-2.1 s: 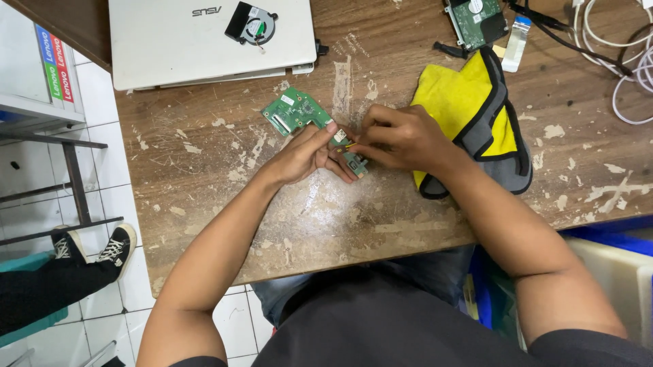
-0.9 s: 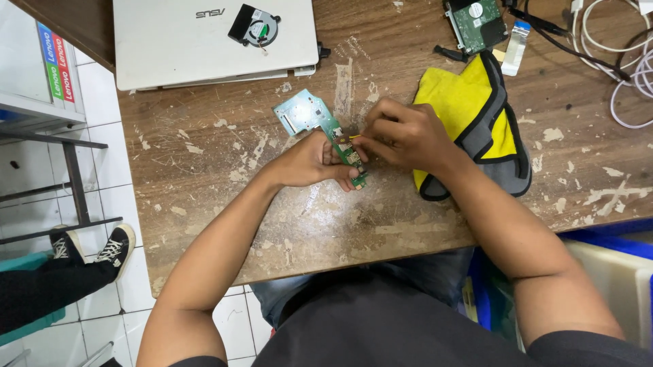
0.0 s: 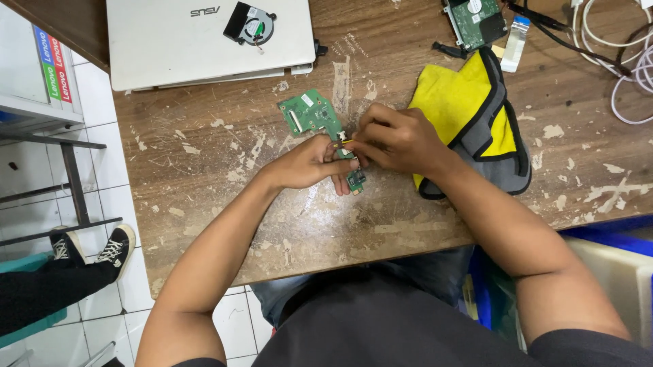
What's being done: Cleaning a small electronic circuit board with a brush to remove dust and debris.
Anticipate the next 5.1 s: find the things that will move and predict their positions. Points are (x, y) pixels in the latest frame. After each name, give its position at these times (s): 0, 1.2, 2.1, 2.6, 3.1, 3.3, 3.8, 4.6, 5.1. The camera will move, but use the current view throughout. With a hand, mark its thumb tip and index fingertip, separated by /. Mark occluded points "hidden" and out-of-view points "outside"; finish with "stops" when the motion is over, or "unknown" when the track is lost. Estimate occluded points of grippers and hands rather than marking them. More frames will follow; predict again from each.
green circuit board: (333, 129) (337, 134) (343, 137) (341, 133) (332, 131) (335, 131) (343, 137) stops
small yellow-handled brush: (347, 143) (348, 132) (351, 124) (352, 120) (354, 118) (352, 120) (350, 123) (348, 133) (357, 115)
left hand: (358, 167)/(346, 181) (353, 168)/(362, 173) (345, 178)/(366, 153) (350, 154)/(359, 156) (345, 144)/(352, 153) (347, 147)/(352, 158) (349, 155)/(349, 167) (352, 159)/(345, 173) (354, 160)/(347, 174)
right hand: (348, 139)/(365, 144) (353, 130)/(368, 134) (355, 120)/(368, 125) (357, 117)/(369, 121) (358, 115)/(370, 120) (357, 117)/(369, 122) (354, 118)/(366, 124) (352, 130)/(366, 133) (361, 113)/(375, 118)

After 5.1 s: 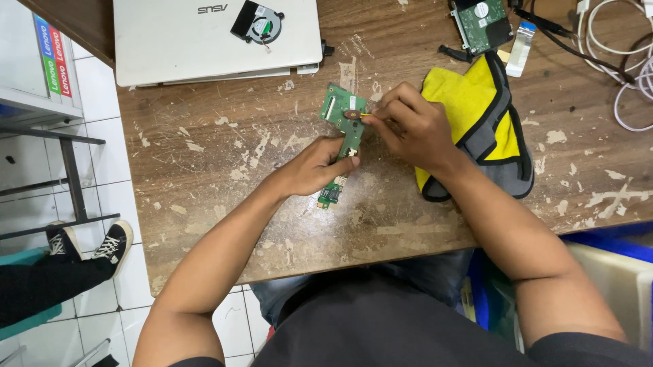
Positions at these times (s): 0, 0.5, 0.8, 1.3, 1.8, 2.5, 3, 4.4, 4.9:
left hand: (359, 161)/(351, 174) (351, 147)/(347, 162) (354, 154)/(346, 168) (355, 159)/(352, 174) (356, 159)/(350, 173) (357, 157)/(349, 173) (355, 160)/(348, 174) (350, 154)/(343, 170) (350, 155)/(341, 170)

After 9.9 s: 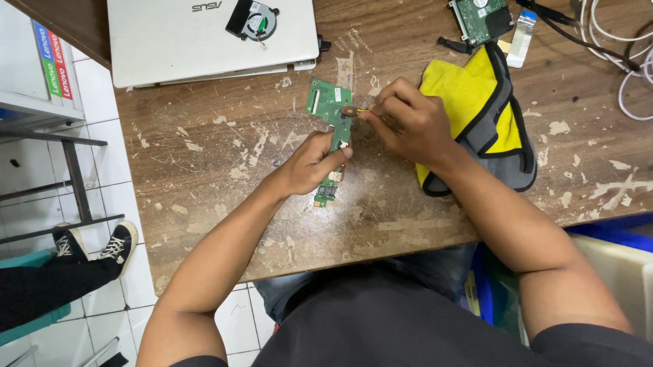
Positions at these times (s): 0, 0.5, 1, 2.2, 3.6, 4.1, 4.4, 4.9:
small yellow-handled brush: (361, 111) (359, 112) (357, 117) (362, 123) (366, 118) (360, 119) (360, 122) (360, 129)
left hand: (351, 151)/(342, 170) (349, 150)/(342, 168) (352, 153)/(344, 170) (367, 156)/(372, 161) (344, 140)/(345, 114) (340, 133)/(339, 117) (339, 133)/(338, 133) (341, 137)/(333, 138)
right hand: (364, 109)/(378, 117) (363, 111)/(377, 119) (359, 115)/(374, 122) (358, 125)/(368, 127) (357, 120)/(367, 123) (354, 122)/(362, 122) (355, 125)/(364, 126) (355, 132)/(363, 131)

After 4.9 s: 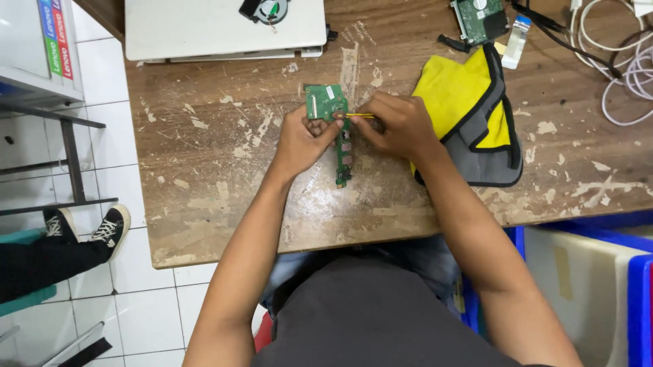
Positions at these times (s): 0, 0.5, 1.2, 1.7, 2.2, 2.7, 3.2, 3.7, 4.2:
left hand: (341, 122)/(333, 123) (345, 128)/(338, 111) (344, 130)/(337, 109) (346, 125)/(337, 103) (340, 128)/(336, 107) stops
right hand: (355, 118)/(362, 118) (362, 108)/(365, 103) (362, 108)/(365, 109) (363, 111)/(366, 110) (362, 113)/(365, 113) (358, 121)/(361, 121) (362, 115)/(365, 116) stops

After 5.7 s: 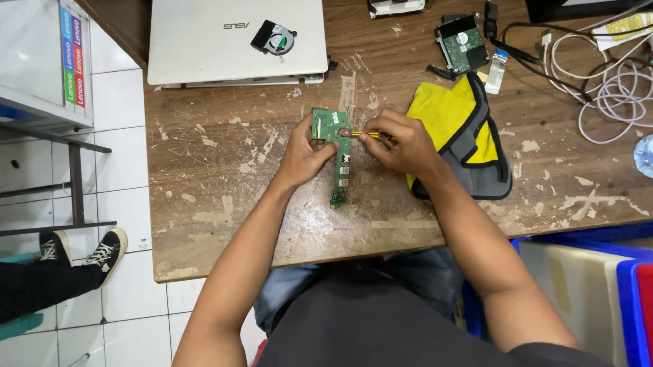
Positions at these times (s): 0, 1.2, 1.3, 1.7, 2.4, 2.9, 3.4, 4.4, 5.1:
green circuit board: (342, 150) (342, 150) (341, 152) (347, 156) (339, 161) (338, 164) stops
small yellow-handled brush: (364, 135) (370, 134) (369, 135) (361, 136) (369, 120) (361, 133) (355, 138) (365, 134) (353, 139)
left hand: (336, 145)/(333, 127) (334, 149)/(332, 132) (336, 148)/(333, 133) (342, 150)/(341, 133) (339, 139)/(350, 144) (348, 155)/(358, 149) (347, 157)/(351, 159) stops
right hand: (362, 135)/(364, 134) (367, 136)/(368, 135) (367, 137)/(368, 136) (358, 139)/(360, 136) (368, 121)/(372, 119) (367, 131)/(369, 131) (362, 138)/(367, 137) (369, 136)/(372, 135) (359, 140)/(363, 139)

